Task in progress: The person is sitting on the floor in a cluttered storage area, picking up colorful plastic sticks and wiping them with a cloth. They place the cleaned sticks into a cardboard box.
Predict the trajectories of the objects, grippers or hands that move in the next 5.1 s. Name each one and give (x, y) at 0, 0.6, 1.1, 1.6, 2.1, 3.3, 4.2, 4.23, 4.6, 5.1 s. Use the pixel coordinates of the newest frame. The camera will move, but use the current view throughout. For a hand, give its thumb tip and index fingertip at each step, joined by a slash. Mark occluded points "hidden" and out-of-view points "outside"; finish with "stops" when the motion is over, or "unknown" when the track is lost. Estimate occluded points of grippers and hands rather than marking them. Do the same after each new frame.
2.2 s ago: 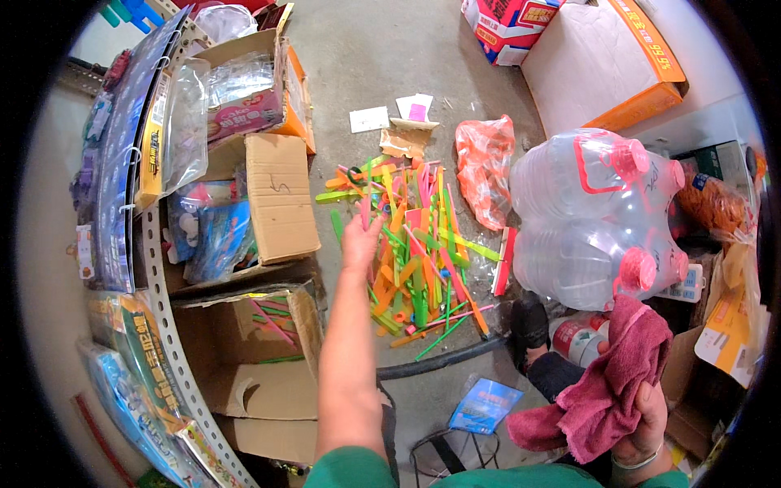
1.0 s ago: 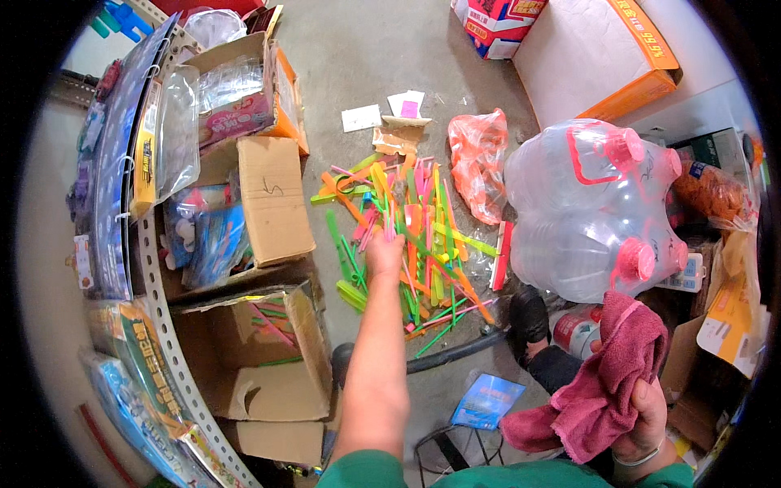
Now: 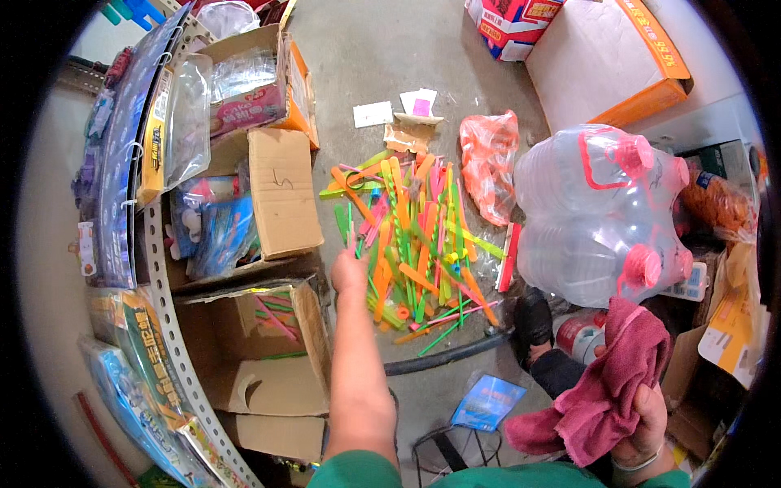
maroon cloth: (602, 387) (605, 403) (680, 339) (729, 318) (542, 477) (694, 326) (641, 389) (619, 413) (521, 482) outside
bunch of pink and green plastic sticks: (353, 244) (369, 186) (604, 412) (506, 409) (576, 360) (556, 428) (355, 424) (368, 419) (572, 394) (446, 472)
left hand: (363, 254)/(350, 257) (380, 175)/(383, 159) (602, 463)/(609, 433) (552, 442)/(554, 418) (563, 453)/(560, 443) (549, 477)/(535, 479) outside/(442, 442) (471, 481)/(435, 441) (509, 437)/(525, 413) outside/(500, 463)
right hand: (644, 391)/(621, 340) (642, 392)/(609, 362) (699, 345)/(677, 311) (720, 363)/(708, 305) (593, 465)/(596, 410) (692, 356)/(686, 293) (681, 379)/(659, 348) (655, 415)/(623, 381) outside/(492, 445) outside

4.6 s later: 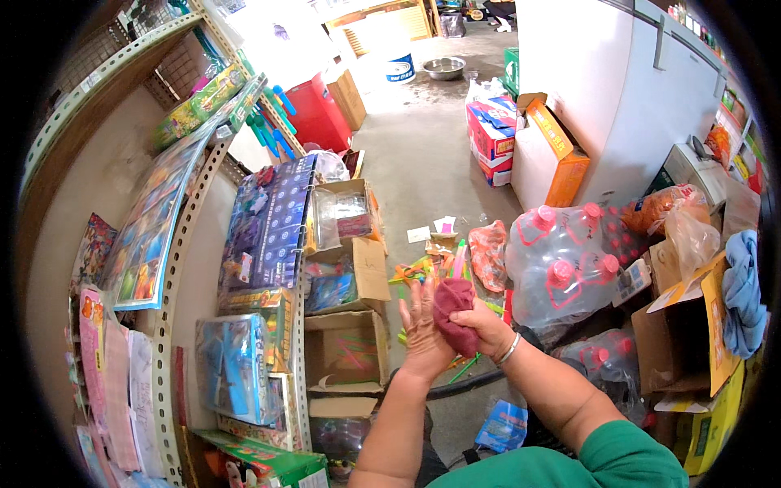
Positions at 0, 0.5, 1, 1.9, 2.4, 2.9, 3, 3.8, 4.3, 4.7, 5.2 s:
maroon cloth: (455, 311) (446, 345) (468, 313) (463, 312) (496, 312) (530, 311) (536, 310) (529, 313) (529, 315) (526, 316) (521, 313)
bunch of pink and green plastic sticks: (458, 271) (429, 307) (373, 324) (343, 339) (354, 347) stops
bunch of orange and lime plastic blades: hidden hidden hidden hidden hidden (426, 309) (426, 309) (420, 302) (416, 298) (419, 289) (429, 284)
left hand: (463, 324)/(453, 288) (428, 300)/(441, 292) (339, 293)/(346, 296) (338, 318)/(338, 321) (335, 339)/(335, 342) (422, 338)/(417, 341) (417, 344)/(412, 349) (425, 343)/(415, 347) (414, 350)/(410, 346) (421, 338)/(411, 335) (427, 340)/(426, 339)
right hand: (454, 314)/(441, 293) (443, 352)/(431, 334) (472, 331)/(458, 316) (466, 313)/(454, 299) (504, 307)/(501, 291) (537, 306)/(539, 299) (543, 303)/(546, 298) (533, 305)/(539, 305) (534, 306)/(538, 308) (531, 310)/(533, 310) (529, 309)/(526, 305)

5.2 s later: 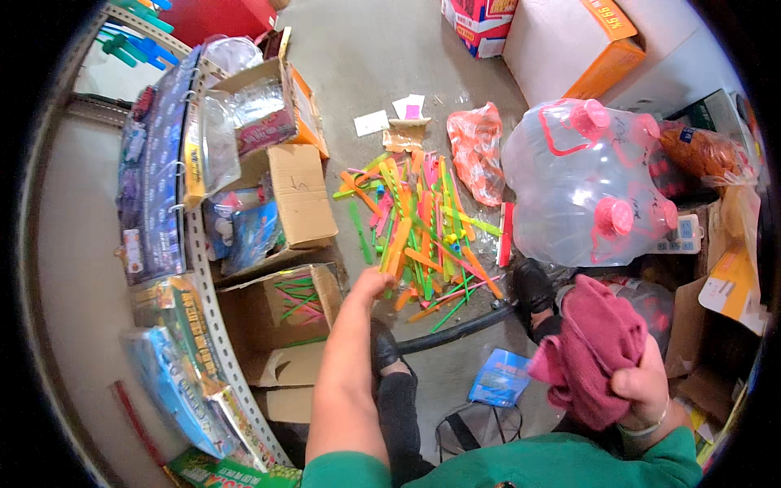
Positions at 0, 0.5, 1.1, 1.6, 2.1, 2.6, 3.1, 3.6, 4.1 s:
maroon cloth: (592, 349) (636, 293) (522, 335) (563, 310) (560, 271) (548, 307) (482, 372) (597, 267) (439, 415)
left hand: (396, 279)/(395, 276) (483, 389)/(489, 374) (524, 422)/(529, 364) (493, 388)/(506, 357) (505, 362)/(503, 357) (428, 309)/(446, 279) (343, 300)/(356, 286) (458, 332)/(469, 287) (335, 308)/(365, 261)
right hand: (623, 377)/(589, 308) (630, 322)/(619, 266) (531, 344)/(545, 277) (599, 281)/(533, 258) (562, 268)/(544, 225) (542, 353)/(535, 276) (495, 392)/(475, 343) (608, 304)/(576, 237) (462, 429)/(429, 397)

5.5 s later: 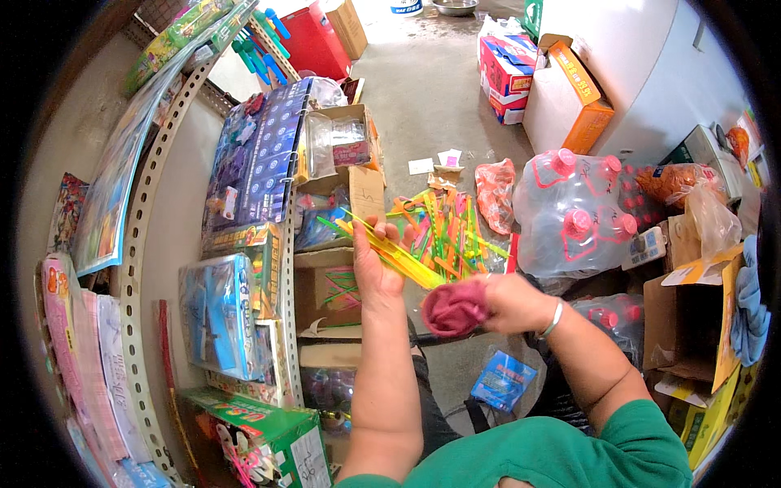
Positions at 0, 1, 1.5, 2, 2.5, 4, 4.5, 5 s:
maroon cloth: (455, 307) (491, 242) (530, 259) (552, 270) (574, 268) (561, 272) (538, 271) (551, 222)
bunch of orange and lime plastic blades: (390, 253) (369, 266) (340, 311) (343, 309) stops
bunch of orange and green blades with twisted sticks: hidden hidden hidden hidden (438, 261) (437, 248) (439, 192) (462, 258)
left hand: (358, 224)/(373, 220) (370, 239)/(367, 242) (336, 301)/(335, 304) (361, 232)/(362, 235) (445, 272)/(435, 277) (442, 243)/(443, 242) (435, 170)/(437, 163) (491, 264)/(483, 233)
right hand: (474, 318)/(457, 296) (496, 254)/(486, 225) (539, 279)/(547, 236) (558, 277)/(569, 254) (580, 271)/(582, 259) (567, 279)/(567, 266) (546, 264)/(537, 251) (535, 260)/(535, 228)

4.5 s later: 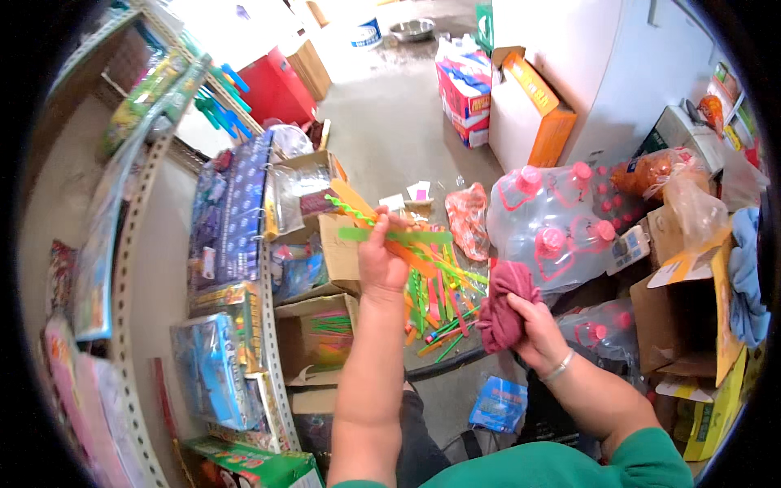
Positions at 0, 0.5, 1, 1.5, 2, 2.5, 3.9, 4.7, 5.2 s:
maroon cloth: (504, 305) (500, 261) (480, 237) (460, 254) (422, 287) (421, 298) (428, 274) (431, 328) (445, 297)
bunch of orange and green blades with twisted sticks: (393, 240) (422, 302) (439, 309) (400, 291) (418, 312) (397, 306) (373, 299) (339, 288) (332, 343)
left hand: (386, 219)/(387, 212) (451, 307)/(440, 277) (462, 313)/(452, 270) (401, 279)/(405, 267) (401, 280)/(414, 268) (387, 281)/(391, 272) (362, 286)/(368, 261) (344, 281)/(336, 263) (333, 330)/(331, 331)
right hand: (511, 297)/(502, 284) (488, 303)/(484, 270) (469, 261)/(474, 236) (454, 283)/(456, 248) (444, 312)/(437, 287) (448, 321)/(436, 306) (425, 309)/(419, 272) (432, 319)/(417, 311) (449, 289)/(438, 276)

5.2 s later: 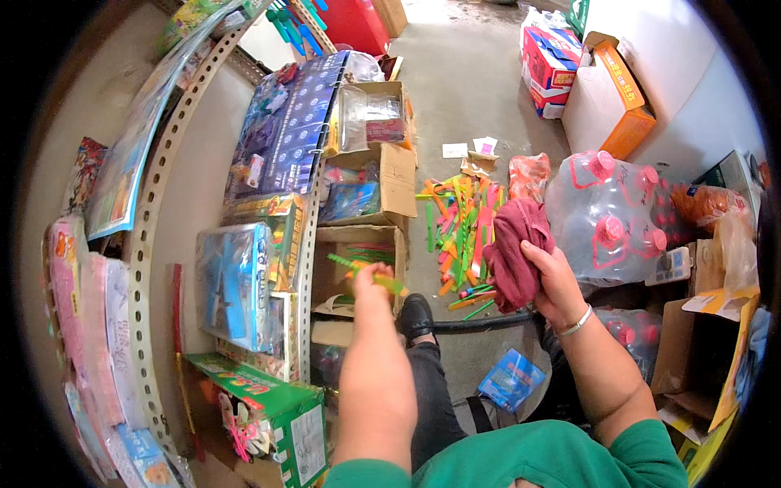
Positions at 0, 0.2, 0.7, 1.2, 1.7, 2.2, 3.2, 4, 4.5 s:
maroon cloth: (517, 251) (535, 259) (579, 290) (605, 286) (607, 283) (599, 286) (593, 285) (544, 268) (517, 213)
bunch of orange and green blades with twisted sticks: (370, 276) (350, 286) (369, 265) stops
bunch of thin green plastic sticks: (478, 305) (478, 305) (478, 305) (478, 305) (491, 299) (488, 315) (470, 254) (431, 224) hidden
left hand: (374, 262)/(371, 263) (351, 273)/(350, 275) (383, 236)/(385, 237) (480, 295)/(476, 290) (480, 297)/(479, 291) (488, 311)/(488, 308) (483, 243)/(487, 245) (451, 220)/(459, 215) (516, 256)/(510, 228)
right hand: (526, 243)/(513, 228) (548, 252)/(531, 234) (590, 287)/(588, 264) (623, 285)/(618, 268) (621, 282)/(616, 270) (614, 283)/(612, 274) (605, 282)/(599, 275) (544, 273)/(535, 254) (510, 243)/(511, 209)

